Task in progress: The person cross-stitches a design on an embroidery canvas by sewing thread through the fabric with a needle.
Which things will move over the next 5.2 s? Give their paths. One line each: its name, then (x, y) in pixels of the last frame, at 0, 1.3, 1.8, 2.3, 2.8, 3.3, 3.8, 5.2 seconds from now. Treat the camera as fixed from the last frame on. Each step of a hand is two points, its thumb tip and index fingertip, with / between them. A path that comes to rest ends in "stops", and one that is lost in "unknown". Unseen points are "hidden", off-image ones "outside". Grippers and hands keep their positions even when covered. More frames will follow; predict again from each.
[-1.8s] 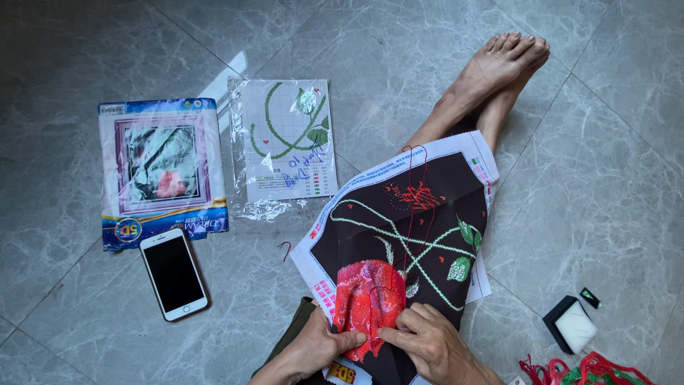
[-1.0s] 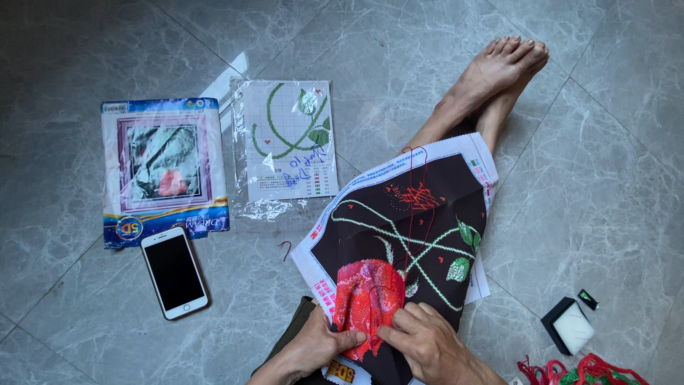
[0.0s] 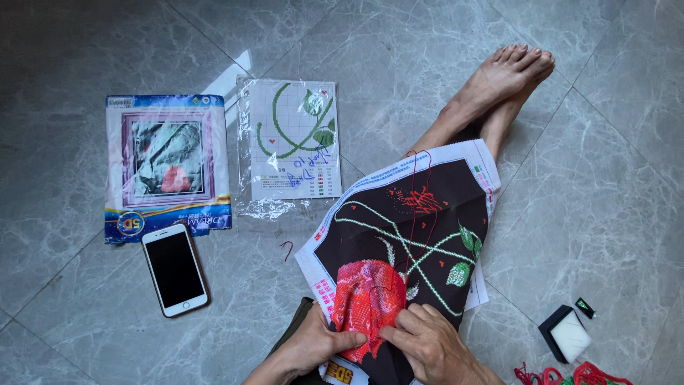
black cross-stitch canvas with red rose: (397, 260) (399, 253) (399, 225) stops
needle with red thread: (382, 318) (407, 301) (362, 255) (361, 258) (360, 258) (360, 258) (359, 257) hidden
left hand: (367, 335)/(364, 314) (347, 290)/(340, 266) (338, 271)/(338, 265) (340, 272)/(340, 265) (342, 273)/(341, 266) (341, 273)/(341, 266) (340, 272)/(340, 267) (341, 278)/(337, 270)
right hand: (392, 335)/(380, 331) (409, 307)/(404, 302) (369, 273)/(359, 271) (369, 272)/(355, 271) (368, 275)/(355, 273) (369, 275)/(355, 272) (365, 274)/(353, 272) (360, 280)/(348, 273)

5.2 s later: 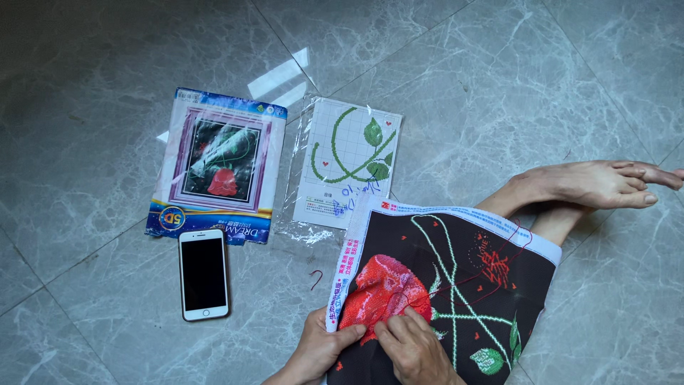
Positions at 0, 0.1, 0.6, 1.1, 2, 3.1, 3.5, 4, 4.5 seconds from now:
left hand: (366, 328)/(364, 317) (366, 328)/(363, 317) (371, 332)/(367, 315) (372, 329)/(371, 313) (372, 327)/(372, 311) (371, 321)/(370, 306) (374, 323)/(372, 308) (379, 324)/(379, 307) (386, 330)/(385, 316)
right hand: (387, 335)/(375, 324) (383, 336)/(374, 325) (389, 334)/(377, 327) (387, 334)/(378, 327) (391, 328)/(379, 323) (384, 305)/(376, 313) (389, 309)/(380, 319) (393, 312)/(383, 322) (399, 326)/(391, 329)

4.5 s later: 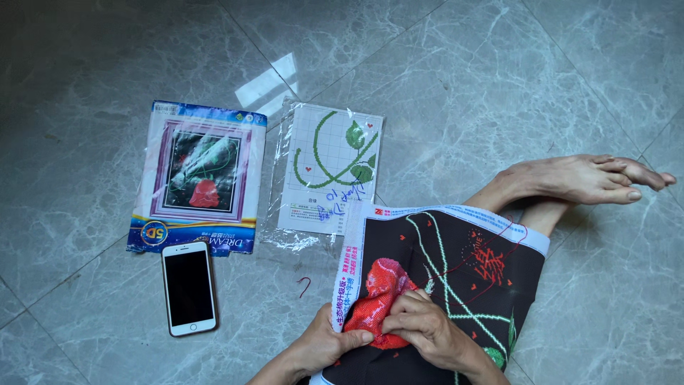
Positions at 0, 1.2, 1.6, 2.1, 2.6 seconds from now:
black cross-stitch canvas with red rose: (433, 289) (433, 292) (432, 294) (433, 322) (435, 352)
needle with red thread: hidden hidden hidden (394, 352) (407, 375)
left hand: (375, 333)/(375, 318) (377, 339)/(380, 317) (380, 341)/(383, 319) (386, 363)/(384, 323) (392, 370)/(394, 340)
right hand: (389, 328)/(381, 332) (388, 327)/(378, 341) (384, 338)/(378, 343) (412, 347)/(403, 337) outside

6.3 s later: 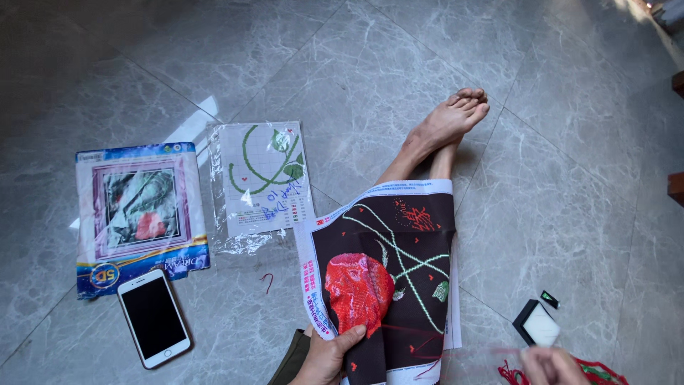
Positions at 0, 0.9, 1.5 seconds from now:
needle with red thread: (507, 352) (374, 314) (372, 314)
right hand: (525, 352)/(523, 356) (388, 336)/(373, 321) (386, 338)/(370, 319)

